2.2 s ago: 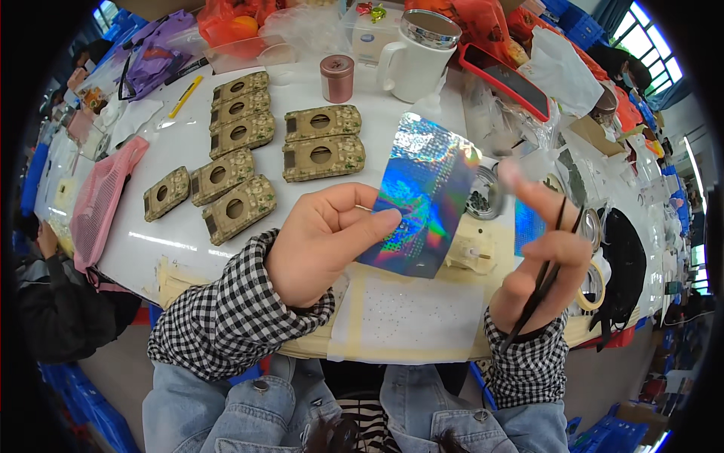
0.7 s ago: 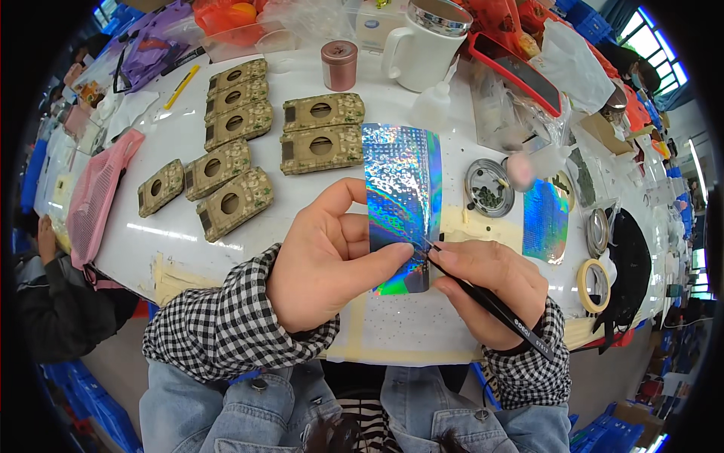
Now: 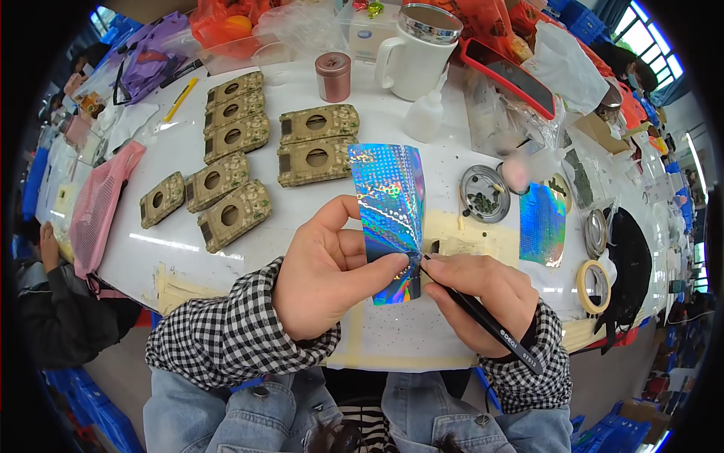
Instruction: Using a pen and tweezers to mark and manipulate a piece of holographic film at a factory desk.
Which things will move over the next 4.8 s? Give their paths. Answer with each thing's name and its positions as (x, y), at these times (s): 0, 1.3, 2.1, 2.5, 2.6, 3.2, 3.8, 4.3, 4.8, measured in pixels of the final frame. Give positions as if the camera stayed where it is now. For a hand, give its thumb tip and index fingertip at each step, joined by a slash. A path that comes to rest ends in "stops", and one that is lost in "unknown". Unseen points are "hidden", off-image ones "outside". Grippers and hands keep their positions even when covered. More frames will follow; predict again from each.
right hand: (428, 288)/(434, 266) (435, 290)/(440, 268) (432, 300)/(433, 267) (429, 299)/(428, 270) (429, 300)/(428, 270) (431, 300)/(428, 271) (430, 298)/(430, 268) (430, 297)/(430, 268) (434, 303)/(435, 267)

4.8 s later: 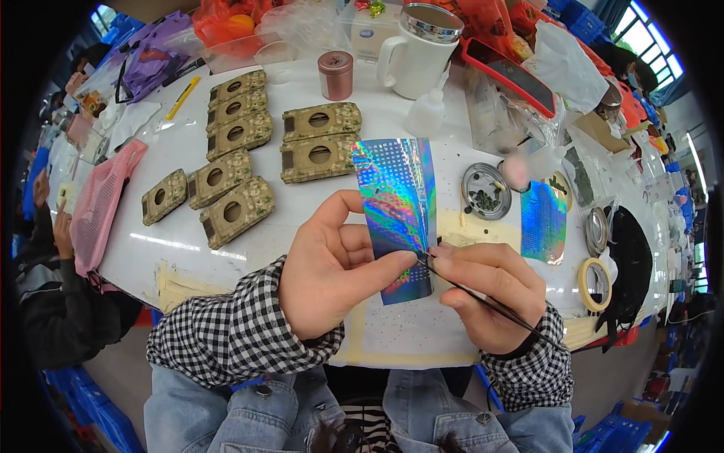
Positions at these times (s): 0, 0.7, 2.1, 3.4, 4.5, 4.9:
black tweezers: (490, 305) (490, 304) (488, 307) hidden (468, 347) (471, 340)

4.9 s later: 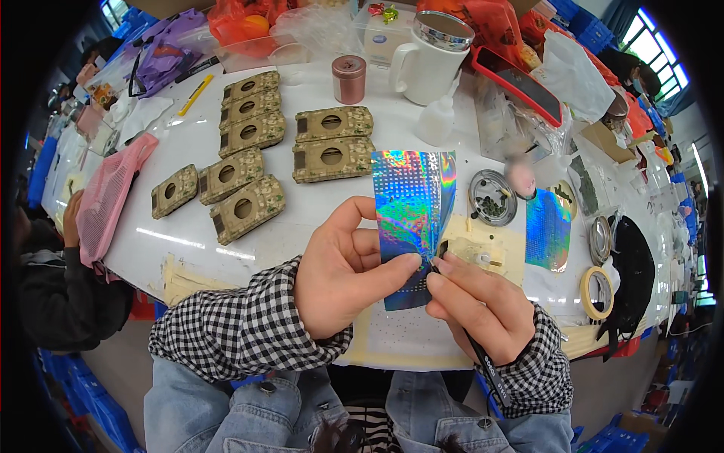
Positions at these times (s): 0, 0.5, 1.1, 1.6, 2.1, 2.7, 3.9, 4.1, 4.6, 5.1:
blue holographic film sheet: (412, 229) (428, 223) (397, 187) (392, 181) (393, 180) (398, 184) (411, 223) (411, 222) (410, 226) (410, 228)
black tweezers: (474, 343) (487, 332) (484, 377) (452, 374) (452, 373) (494, 364) (486, 323) (486, 322) (489, 319) (492, 320)
left hand: (412, 260)/(400, 216) (423, 262)/(417, 217) (394, 209)/(385, 173) (388, 197)/(379, 160) (388, 195)/(377, 159) (391, 202)/(378, 167) (411, 254)/(394, 207) (412, 254)/(394, 208) (415, 259)/(395, 212) (415, 259)/(397, 215)
right hand: (429, 306)/(437, 276) (449, 296)/(449, 275) (438, 349)/(444, 327) (430, 351)/(430, 339) (440, 353)/(431, 337) (459, 347)/(460, 319) (436, 306)/(439, 269) (438, 306)/(439, 269) (441, 294)/(444, 266) (446, 292)/(447, 267)

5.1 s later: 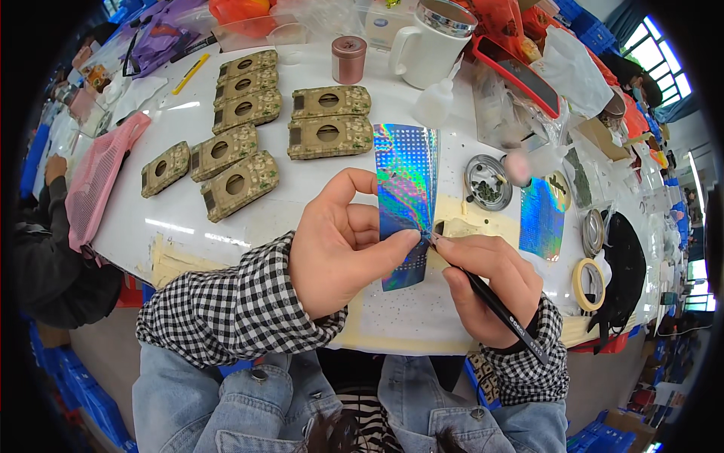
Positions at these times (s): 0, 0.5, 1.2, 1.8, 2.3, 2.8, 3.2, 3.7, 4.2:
blue holographic film sheet: (406, 205) (404, 204) (405, 204) (407, 205) (406, 204) (409, 204) (409, 205) (420, 200) (401, 177)
black tweezers: (490, 299) (485, 303) (486, 301) (493, 297) (489, 297) (474, 320) (474, 324) (486, 325) (461, 344)
left hand: (411, 236)/(393, 192) (411, 233)/(397, 192) (412, 235)/(398, 191) (411, 235)/(400, 190) (410, 232)/(399, 188) (408, 234)/(398, 186) (407, 236)/(398, 188) (408, 228)/(396, 184) (393, 195)/(381, 161)
right hand: (442, 271)/(445, 244) (436, 274)/(442, 242) (438, 280)/(447, 242) (443, 282)/(450, 243) (441, 283)/(447, 246) (431, 291)/(436, 259) (429, 292)/(434, 259) (436, 304)/(443, 269) (434, 329)/(431, 307)

